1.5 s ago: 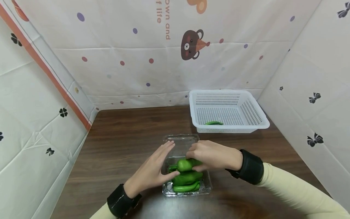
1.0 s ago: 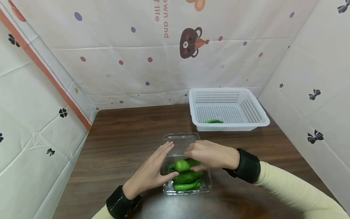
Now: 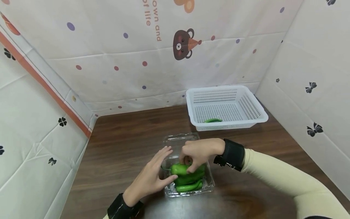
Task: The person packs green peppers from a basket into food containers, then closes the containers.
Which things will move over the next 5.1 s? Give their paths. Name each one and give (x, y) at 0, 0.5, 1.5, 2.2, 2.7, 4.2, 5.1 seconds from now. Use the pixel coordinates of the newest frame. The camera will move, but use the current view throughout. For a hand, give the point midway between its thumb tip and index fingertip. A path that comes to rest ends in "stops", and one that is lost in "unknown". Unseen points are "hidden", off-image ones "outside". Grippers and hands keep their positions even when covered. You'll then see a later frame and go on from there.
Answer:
left hand: (175, 165) (170, 166) (171, 177) (171, 176) (170, 176) (194, 123) (194, 119)
right hand: (188, 172) (183, 165) (194, 171) (194, 172) (195, 172) (211, 116) (210, 123)

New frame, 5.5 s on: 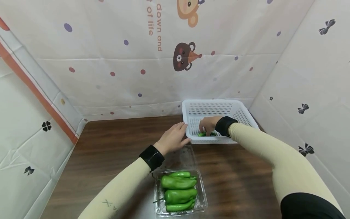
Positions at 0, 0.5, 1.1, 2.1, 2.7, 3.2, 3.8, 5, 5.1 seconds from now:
pair of small green peppers: (206, 134) (206, 134) (207, 133) (209, 132) (202, 135) (198, 135) (197, 133) (206, 127) (206, 129)
left hand: (190, 133) (190, 135) (190, 135) (191, 136) (190, 136) (190, 136) (190, 136) (180, 140) (179, 143)
right hand: (207, 137) (207, 137) (208, 135) (211, 133) (204, 136) (197, 139) (197, 138) (203, 132) (203, 133)

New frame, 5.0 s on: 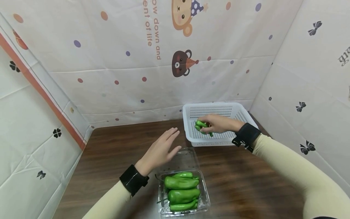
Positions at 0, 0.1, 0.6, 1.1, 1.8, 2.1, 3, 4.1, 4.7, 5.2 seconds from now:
clear plastic clamshell container: (183, 182) (183, 182) (183, 182) (183, 182) (183, 182) (183, 182) (183, 182) (183, 182) (178, 177) (176, 176)
pair of small green peppers: (202, 127) (202, 128) (190, 141) (180, 157) (178, 180) (177, 184) (183, 189) stops
left hand: (180, 140) (179, 143) (174, 160) (171, 171) unknown
right hand: (202, 132) (202, 133) (197, 149) (192, 171) (187, 195) (185, 198) (188, 203) (196, 159) (193, 162) (191, 165)

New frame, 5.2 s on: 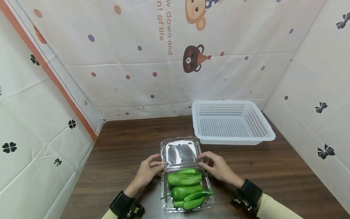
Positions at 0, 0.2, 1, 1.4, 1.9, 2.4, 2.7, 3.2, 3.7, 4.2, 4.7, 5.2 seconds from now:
left hand: (163, 161) (162, 161) (160, 164) (160, 160) (161, 155) (157, 161) (161, 171) (165, 181) (166, 186) (171, 195) stops
right hand: (200, 164) (199, 164) (199, 164) (202, 152) (204, 146) (210, 153) (209, 161) (208, 175) (208, 187) stops

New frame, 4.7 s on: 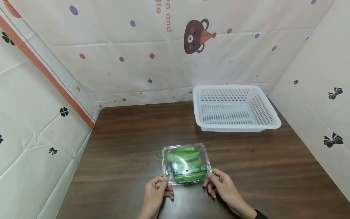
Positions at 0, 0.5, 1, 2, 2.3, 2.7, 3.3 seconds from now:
right hand: (208, 178) (208, 178) (208, 178) (210, 177) (210, 178) (210, 178) (214, 173)

